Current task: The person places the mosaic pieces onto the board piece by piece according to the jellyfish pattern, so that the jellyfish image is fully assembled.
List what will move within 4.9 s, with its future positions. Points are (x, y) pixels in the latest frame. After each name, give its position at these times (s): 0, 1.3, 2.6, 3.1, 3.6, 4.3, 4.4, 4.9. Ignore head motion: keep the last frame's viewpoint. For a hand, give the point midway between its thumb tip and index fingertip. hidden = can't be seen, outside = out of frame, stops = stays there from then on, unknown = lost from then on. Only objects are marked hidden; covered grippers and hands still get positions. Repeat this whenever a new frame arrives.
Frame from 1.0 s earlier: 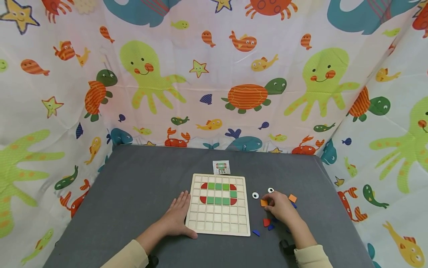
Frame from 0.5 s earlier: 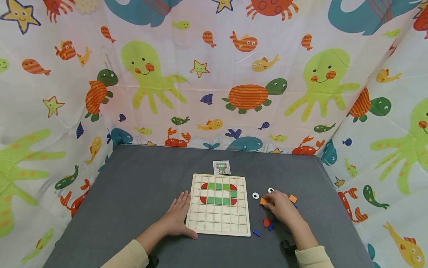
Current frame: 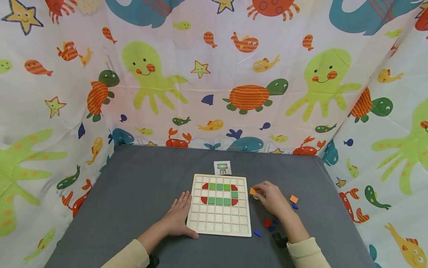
orange square tile: (253, 191) (216, 188) (204, 192) stops
right hand: (254, 191) (217, 188) (206, 191) (217, 189) (232, 189) (242, 192) (240, 193) (237, 194)

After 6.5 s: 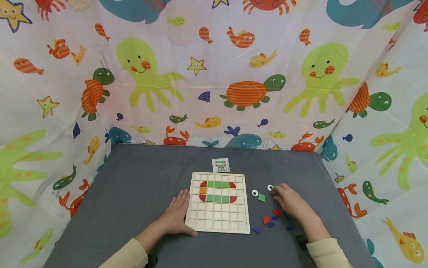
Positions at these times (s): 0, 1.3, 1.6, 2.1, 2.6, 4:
orange square tile: hidden (289, 194) (291, 195) (279, 189) (240, 190) (233, 192)
right hand: (273, 194) (289, 194) (290, 195) (279, 190) (242, 190) (242, 187)

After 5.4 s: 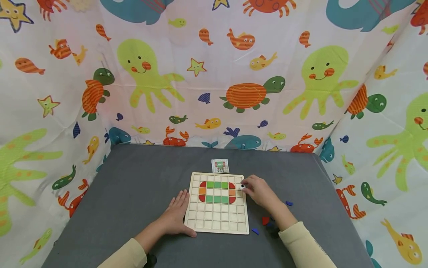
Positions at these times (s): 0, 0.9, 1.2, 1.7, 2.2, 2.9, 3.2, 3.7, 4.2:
round white eye piece: (242, 186) (224, 191) stops
round white eye piece: (254, 193) (254, 193) (254, 193) (254, 193) (252, 194) (233, 187) (218, 189) (210, 191) (209, 192)
right hand: (242, 187) (225, 192) (231, 188) (253, 191) (253, 194) (233, 187) (219, 189) (211, 191) (213, 189)

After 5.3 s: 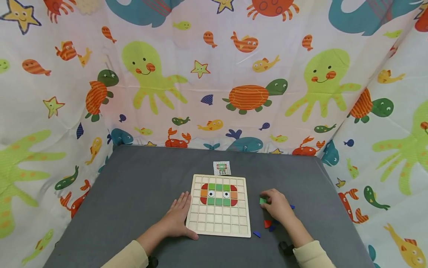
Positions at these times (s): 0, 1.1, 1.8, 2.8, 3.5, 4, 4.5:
green square tile: (263, 201) (221, 206) (218, 209) stops
right hand: (261, 199) (222, 206) (224, 206) (276, 216) (275, 214) (278, 207) (278, 210)

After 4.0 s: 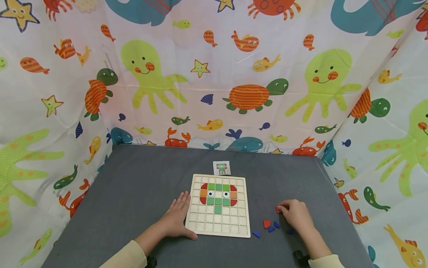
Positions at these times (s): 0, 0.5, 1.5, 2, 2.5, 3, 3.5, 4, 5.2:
red quarter-circle tile: (278, 209) (278, 209) (253, 199) (231, 204) (226, 206) (225, 209) stops
right hand: (278, 207) (277, 210) (251, 200) (231, 206) (224, 209) (225, 210) (232, 210) (270, 223) (260, 219)

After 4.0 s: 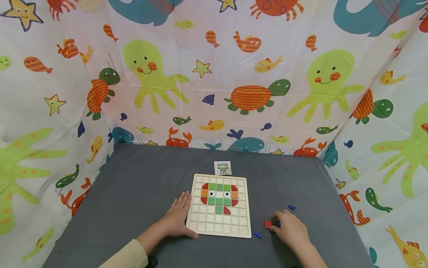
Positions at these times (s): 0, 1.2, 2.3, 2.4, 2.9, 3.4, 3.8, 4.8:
red quarter-circle tile: (268, 224) (261, 221) (246, 205) (240, 203) (215, 202) (211, 208) stops
right hand: (271, 224) (261, 220) (246, 206) (241, 204) (216, 204) (212, 211) (230, 204) (285, 206)

